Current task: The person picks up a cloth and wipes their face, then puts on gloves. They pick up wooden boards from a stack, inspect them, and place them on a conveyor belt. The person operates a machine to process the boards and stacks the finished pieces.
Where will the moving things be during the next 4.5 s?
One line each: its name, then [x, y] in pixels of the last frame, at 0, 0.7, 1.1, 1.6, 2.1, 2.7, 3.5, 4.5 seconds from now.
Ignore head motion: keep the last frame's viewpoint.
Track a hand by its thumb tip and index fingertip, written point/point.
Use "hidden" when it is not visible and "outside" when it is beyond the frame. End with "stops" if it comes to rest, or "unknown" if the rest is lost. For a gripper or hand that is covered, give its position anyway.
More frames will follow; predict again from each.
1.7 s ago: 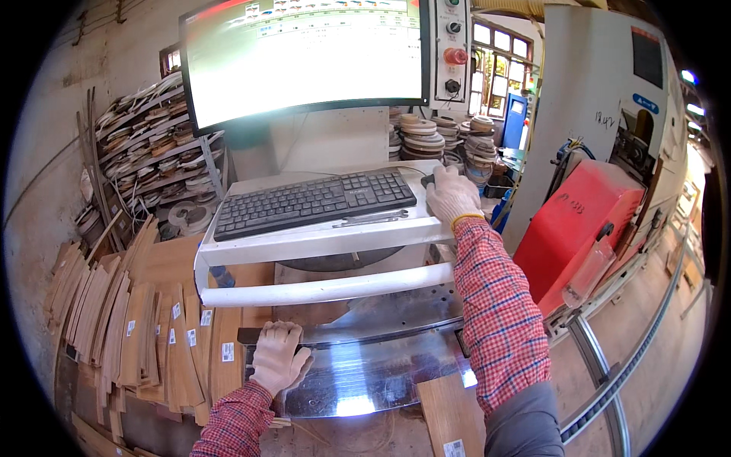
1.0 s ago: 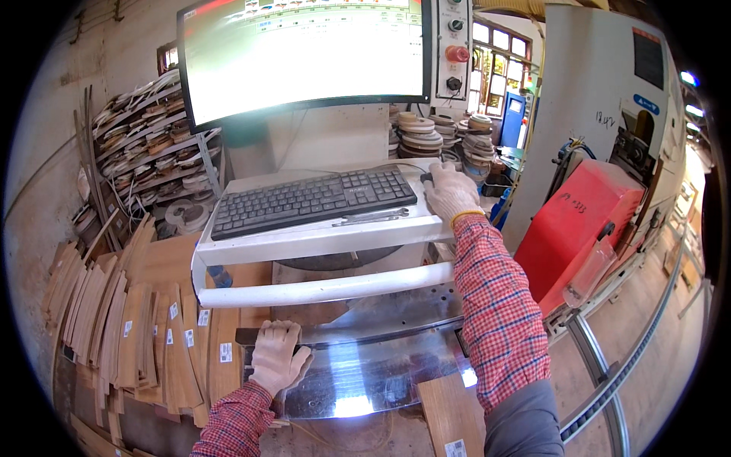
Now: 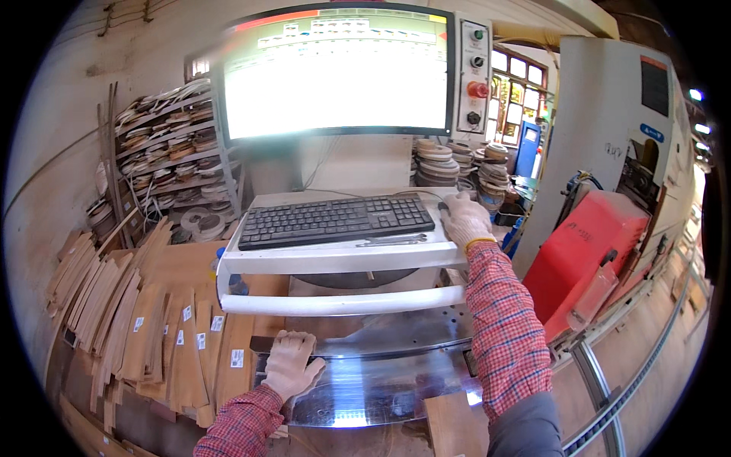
light wooden board with white label: [457, 436] [457, 436] [457, 436] [457, 436] outside outside outside outside
left hand: [323, 362]/[312, 345] [319, 362]/[308, 345] [315, 357]/[307, 338] [310, 353]/[304, 329] [313, 351]/[306, 328] [316, 353]/[308, 328] outside/[443, 442] outside/[435, 455]
right hand: [444, 212]/[450, 205] [442, 212]/[447, 205] [442, 213]/[451, 197] outside outside outside outside outside

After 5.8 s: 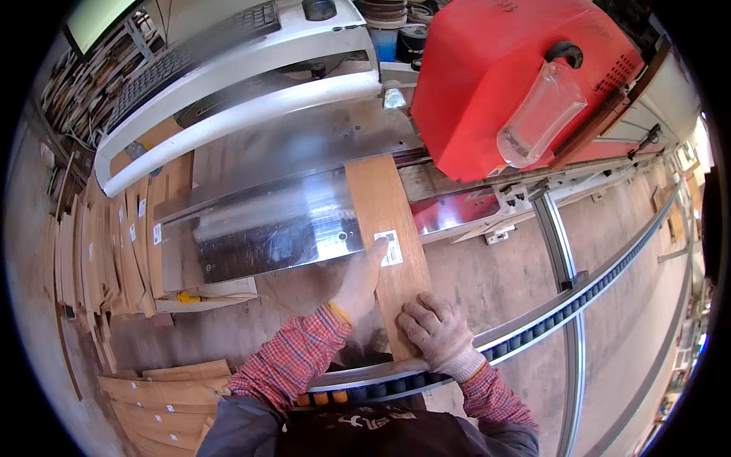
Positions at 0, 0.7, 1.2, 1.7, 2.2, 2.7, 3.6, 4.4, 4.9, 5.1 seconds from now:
light wooden board with white label: [388, 249] [403, 242] [409, 238] [391, 241] [349, 291] [354, 272] [242, 285] [261, 315] [322, 324] [327, 306]
red-orange wooden panel: hidden hidden hidden hidden hidden hidden hidden [151, 364] [174, 377] [180, 336]
left hand: [381, 242]/[392, 246] [379, 290]/[384, 284] [241, 326]/[250, 319] [401, 285]/[405, 280] [322, 366]/[336, 352] [136, 352]/[143, 350] [134, 345]/[138, 338] [158, 392]/[160, 385] [190, 426]/[192, 414] [177, 402]/[178, 387]
right hand: [396, 361]/[403, 317] [411, 337]/[407, 309] [420, 344]/[436, 287] [389, 324]/[400, 298] [383, 300]/[384, 264] [353, 301]/[362, 276] [234, 306]/[257, 298] [259, 326]/[267, 313] [328, 325]/[326, 308] [333, 301]/[332, 286]

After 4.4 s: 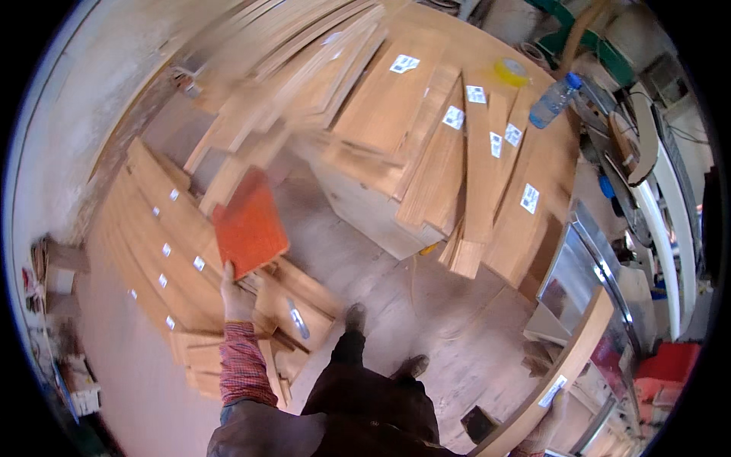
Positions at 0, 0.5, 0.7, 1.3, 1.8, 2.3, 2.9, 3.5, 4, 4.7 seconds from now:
light wooden board with white label: [560, 380] [567, 407] [570, 395] [565, 393] [581, 397] [587, 387] [590, 385] [589, 387] [594, 392] [607, 406]
red-orange wooden panel: [250, 226] [327, 315] [463, 328] [556, 356] [580, 359] [583, 362] [586, 365] [579, 363] [584, 367] [595, 396]
left hand: [225, 264]/[236, 257] [287, 385]/[298, 367] [381, 402]/[389, 377] [520, 384]/[517, 371] [568, 371]/[560, 364] [572, 375]/[565, 368] [574, 378]/[568, 370] [566, 379]/[561, 371] [573, 381]/[567, 371] [595, 398]/[591, 388]
right hand: [564, 392]/[554, 377] [578, 412]/[575, 398] [581, 397]/[578, 385] [567, 406]/[561, 392] [578, 416]/[572, 403] [587, 403]/[579, 395] [592, 399]/[585, 392] [593, 401]/[584, 395] [597, 405]/[587, 400] [611, 412]/[603, 408]

